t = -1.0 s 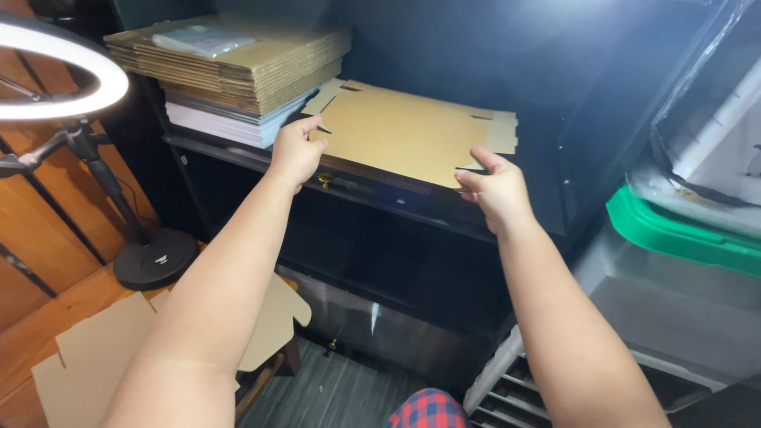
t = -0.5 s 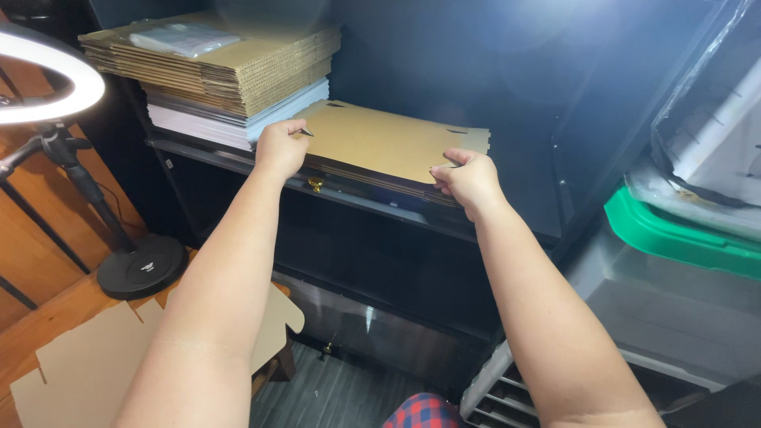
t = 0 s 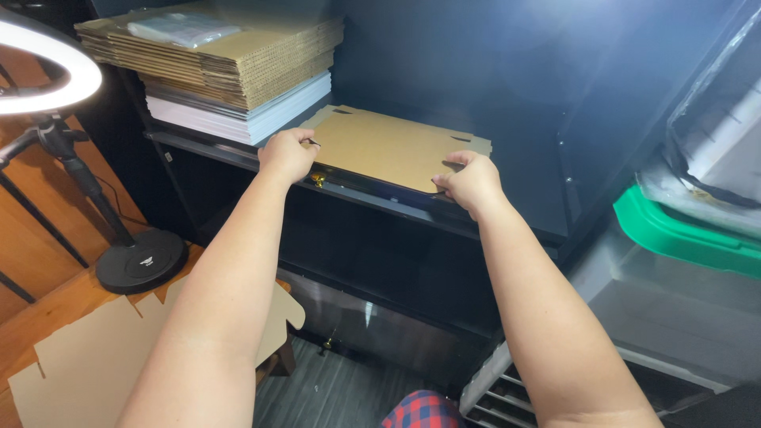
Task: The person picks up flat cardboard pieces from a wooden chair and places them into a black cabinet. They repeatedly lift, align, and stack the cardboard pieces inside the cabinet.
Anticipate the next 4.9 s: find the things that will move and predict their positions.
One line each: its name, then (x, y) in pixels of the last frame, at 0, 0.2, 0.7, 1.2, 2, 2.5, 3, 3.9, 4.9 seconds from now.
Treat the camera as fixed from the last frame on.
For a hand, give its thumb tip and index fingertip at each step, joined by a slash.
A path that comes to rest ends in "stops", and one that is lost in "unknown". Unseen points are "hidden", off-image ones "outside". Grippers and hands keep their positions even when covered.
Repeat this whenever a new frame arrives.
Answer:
brown die-cut cardboard box blank: (128, 354) (128, 354) (128, 354) (128, 354) (128, 354) (128, 354) (128, 354) (128, 354) (125, 387)
left hand: (315, 148)/(312, 136) (316, 146)/(312, 136) (307, 142)/(310, 137) (309, 144)/(311, 137) (306, 143)/(307, 136) (283, 151)/(280, 141) (190, 339)/(186, 324) outside outside
right hand: (436, 181)/(450, 161) (437, 180)/(449, 163) (437, 178)/(452, 165) (435, 180)/(452, 164) (429, 182)/(452, 162) (450, 164)/(467, 154) (410, 234)/(416, 228) (228, 396)/(224, 375) (292, 329)/(304, 311)

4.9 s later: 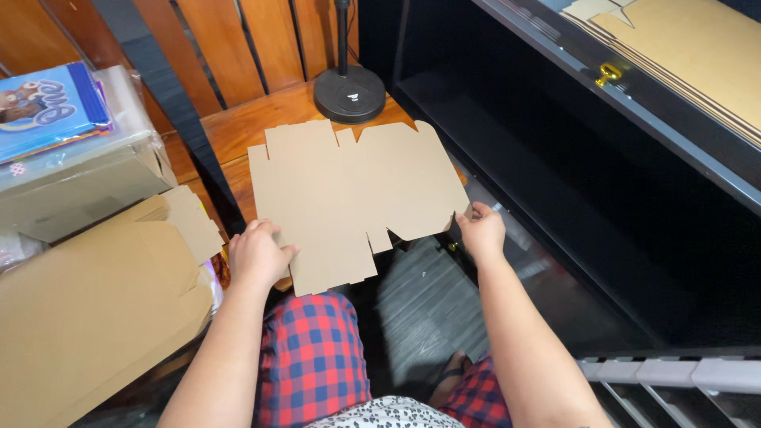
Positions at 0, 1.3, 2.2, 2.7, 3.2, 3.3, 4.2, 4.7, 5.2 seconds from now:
brown die-cut cardboard box blank: (351, 199) (357, 196) (352, 189) (326, 197) (288, 203) (286, 202) (294, 185) (350, 147) (375, 180)
left hand: (294, 251)/(277, 231) (294, 251)/(279, 232) (294, 226)/(287, 229) (221, 226)/(252, 216) (199, 235)/(226, 218) (204, 230)/(228, 215) (199, 234)/(219, 224) (264, 210)/(289, 205) (335, 233)/(321, 225)
right hand: (455, 218)/(471, 207) (457, 206)/(478, 190) (468, 171)/(430, 160) (400, 184)/(356, 187) (361, 210)/(371, 206) (363, 209)/(370, 208) (364, 208)/(364, 193) (379, 209)/(389, 201) (367, 221)/(384, 213)

